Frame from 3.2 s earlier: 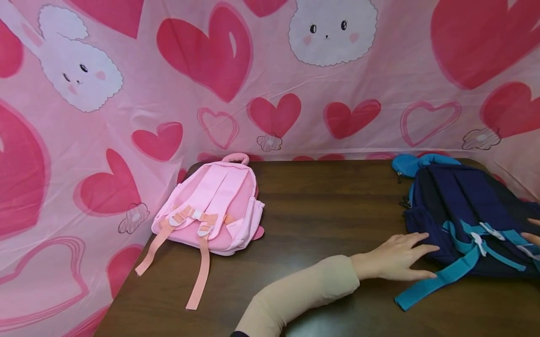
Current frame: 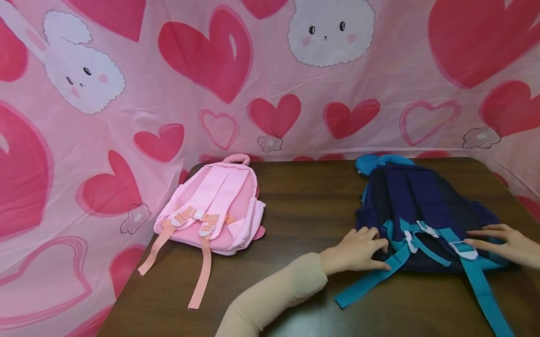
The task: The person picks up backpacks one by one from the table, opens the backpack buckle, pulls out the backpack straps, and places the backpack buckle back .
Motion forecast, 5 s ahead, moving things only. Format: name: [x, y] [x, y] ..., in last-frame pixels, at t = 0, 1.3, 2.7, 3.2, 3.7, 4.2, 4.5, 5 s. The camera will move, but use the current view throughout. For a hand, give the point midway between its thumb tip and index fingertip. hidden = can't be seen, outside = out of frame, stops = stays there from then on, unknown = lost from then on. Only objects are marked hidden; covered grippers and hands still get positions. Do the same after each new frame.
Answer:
navy backpack with teal straps: [422, 215] [375, 211] [327, 206] stops
left hand: [390, 267] [337, 258] [287, 250] [285, 243] [298, 227] [313, 220] [317, 219] [322, 218]
right hand: [477, 236] [419, 241] [361, 233] [361, 227] [350, 221] [336, 221] [332, 221] [329, 221]

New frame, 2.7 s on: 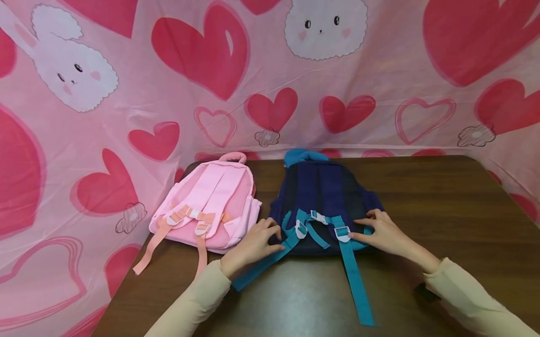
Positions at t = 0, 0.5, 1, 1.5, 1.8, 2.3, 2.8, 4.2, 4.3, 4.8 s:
left hand: [283, 248] [281, 241] [294, 226] [309, 219] [313, 217] [318, 216] [317, 217] stops
right hand: [356, 231] [357, 225] [346, 219] [331, 219] [328, 219] [325, 219] [322, 221] [323, 221] [323, 221] [327, 219]

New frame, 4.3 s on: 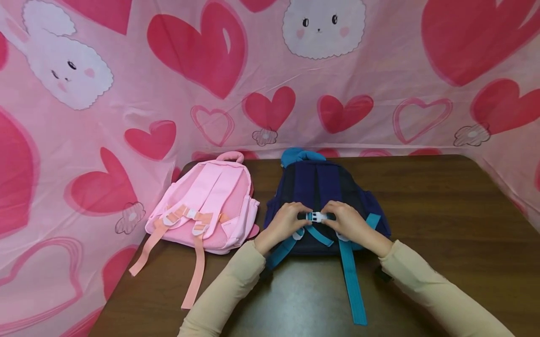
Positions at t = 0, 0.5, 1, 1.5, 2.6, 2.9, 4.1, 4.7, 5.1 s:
left hand: [313, 219] [312, 218] [308, 215] [305, 214] [298, 210] [299, 210] [303, 209] stops

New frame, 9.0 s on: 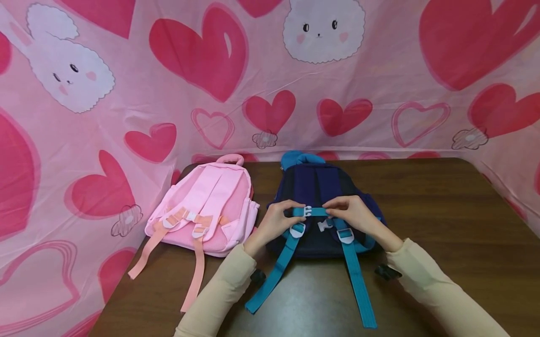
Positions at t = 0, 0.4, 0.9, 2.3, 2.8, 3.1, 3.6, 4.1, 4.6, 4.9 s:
right hand: [326, 210] [325, 211] [322, 210] [319, 212] [316, 210] [315, 211] [314, 213] stops

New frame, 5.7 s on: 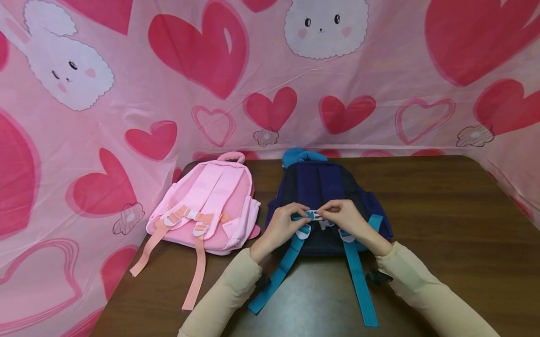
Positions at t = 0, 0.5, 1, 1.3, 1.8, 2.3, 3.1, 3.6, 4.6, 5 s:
left hand: [310, 220] [309, 221] [308, 218] [307, 217] [311, 217] [313, 217] [316, 222] [319, 233] [321, 241] [318, 228]
right hand: [320, 213] [320, 213] [320, 214] [320, 214] [321, 214] [318, 214] [328, 211] [327, 214] [331, 223] [332, 224]

